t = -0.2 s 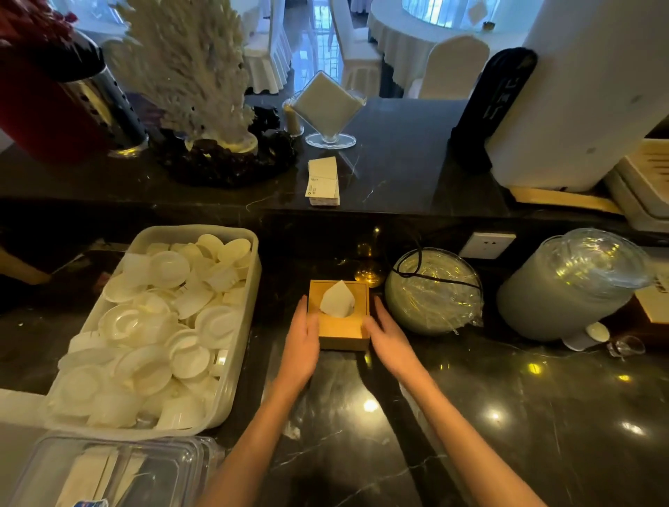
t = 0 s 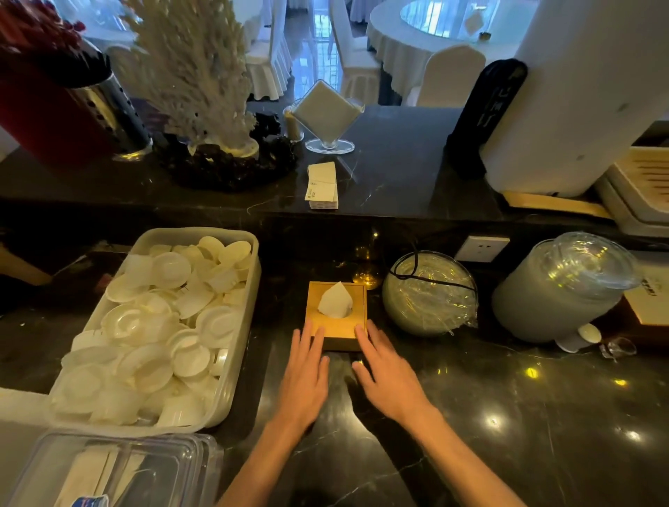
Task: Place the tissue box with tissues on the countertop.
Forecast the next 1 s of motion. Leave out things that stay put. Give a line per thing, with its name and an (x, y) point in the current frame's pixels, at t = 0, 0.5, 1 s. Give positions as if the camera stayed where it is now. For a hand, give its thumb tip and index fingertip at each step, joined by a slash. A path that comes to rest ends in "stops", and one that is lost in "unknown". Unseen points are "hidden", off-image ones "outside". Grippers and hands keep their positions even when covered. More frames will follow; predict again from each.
yellow tissue box with white tissue: (337, 313) (331, 300) (330, 300)
right hand: (354, 362)/(361, 321) (345, 352)/(352, 309) (341, 364)/(349, 319)

